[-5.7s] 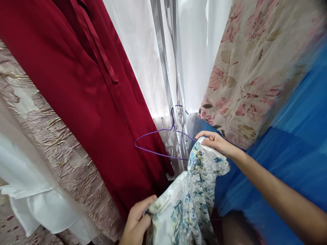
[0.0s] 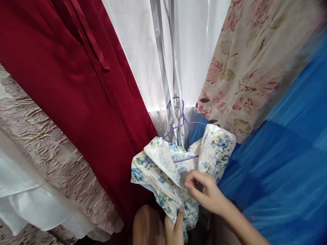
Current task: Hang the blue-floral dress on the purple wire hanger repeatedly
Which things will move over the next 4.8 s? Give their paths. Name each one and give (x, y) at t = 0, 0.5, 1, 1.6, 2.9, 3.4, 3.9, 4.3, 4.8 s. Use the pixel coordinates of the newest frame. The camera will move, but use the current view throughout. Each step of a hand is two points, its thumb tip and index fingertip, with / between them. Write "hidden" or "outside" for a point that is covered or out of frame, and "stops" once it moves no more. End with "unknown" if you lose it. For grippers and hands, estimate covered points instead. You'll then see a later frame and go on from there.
blue-floral dress: (185, 182) (181, 181) (182, 184) (194, 176) (189, 174) (195, 179) (193, 184) (191, 184) (186, 178)
right hand: (189, 185)/(191, 190) (193, 196)/(193, 196) (190, 208)/(195, 218) (193, 205)/(197, 219) (201, 139)/(201, 149) (190, 138)/(190, 143) (191, 141)/(192, 144) (192, 148)/(192, 148) (196, 173)/(195, 175)

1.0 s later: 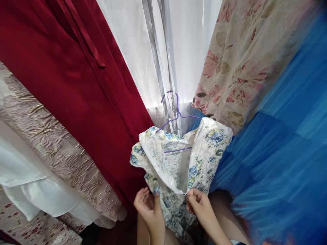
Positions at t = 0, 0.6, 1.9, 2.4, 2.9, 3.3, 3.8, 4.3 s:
blue-floral dress: (179, 174) (190, 166) (184, 164) (189, 167) (186, 171) (184, 171) (182, 168) (187, 159)
left hand: (160, 192)/(148, 188) (187, 198)/(190, 199) (187, 187)/(187, 185) (183, 130)/(186, 126) (183, 132)/(185, 131) (171, 124)/(172, 123) (131, 138)/(128, 137) (152, 139)/(152, 138)
right hand: (186, 194)/(190, 202) (188, 192)/(192, 203) (192, 130)/(193, 139) (184, 130)/(184, 135) (184, 133)/(185, 136) (186, 139)/(186, 140) (191, 163)/(190, 165) (187, 171)/(187, 174)

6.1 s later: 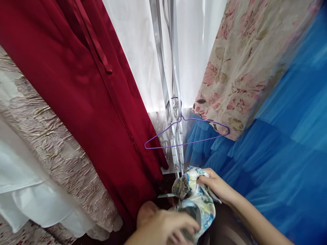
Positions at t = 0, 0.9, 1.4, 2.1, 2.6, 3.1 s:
blue-floral dress: (194, 201) (203, 207) (180, 193) (171, 189) (175, 186) (188, 177)
purple wire hanger: (184, 131) (184, 131) (184, 131) (184, 131) (188, 138) (187, 132)
right hand: (196, 185)/(195, 188) (214, 165)/(201, 157) (201, 157)/(190, 150) (200, 160)/(194, 162) (198, 163)/(192, 164) (231, 151)/(230, 129)

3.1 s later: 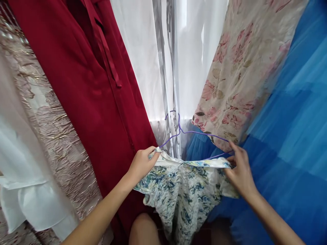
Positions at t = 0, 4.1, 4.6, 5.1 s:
blue-floral dress: (183, 187) (167, 195) (166, 194) (166, 188)
purple wire hanger: (182, 143) (168, 143) stops
right hand: (226, 164)/(226, 142) (184, 208)/(184, 211) (184, 208)/(185, 213) (182, 207)/(186, 215)

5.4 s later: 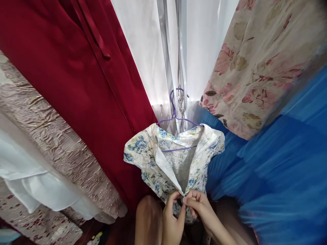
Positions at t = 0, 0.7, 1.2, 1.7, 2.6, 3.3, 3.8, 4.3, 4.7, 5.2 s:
blue-floral dress: (175, 169) (177, 167) (177, 166) (177, 170) (176, 170) (189, 186) (184, 205) (218, 235) (212, 193) (184, 182)
purple wire hanger: (176, 129) (176, 129) (176, 129) (176, 129) (176, 129) (176, 129) (176, 129) (176, 129) (176, 129) (167, 130)
left hand: (181, 203)/(180, 196) (185, 205)/(187, 206) (186, 204)/(190, 208) (192, 203)/(195, 209) (159, 121)/(161, 122) (162, 159)/(164, 160) (239, 237)/(242, 239) (196, 216)/(194, 217) (186, 216)/(186, 192) (144, 188)/(147, 190)
right hand: (183, 198)/(187, 205) (185, 196)/(186, 209) (187, 194)/(188, 206) (181, 128)/(180, 136) (181, 148)/(177, 154) (195, 187)/(198, 195) unknown

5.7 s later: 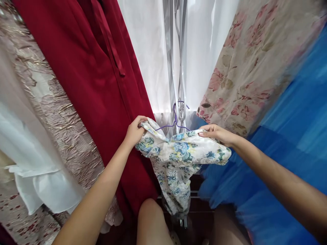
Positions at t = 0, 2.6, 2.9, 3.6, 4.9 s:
blue-floral dress: (178, 160) hidden (182, 175) (186, 163) (188, 164)
purple wire hanger: (176, 130) (188, 134) stops

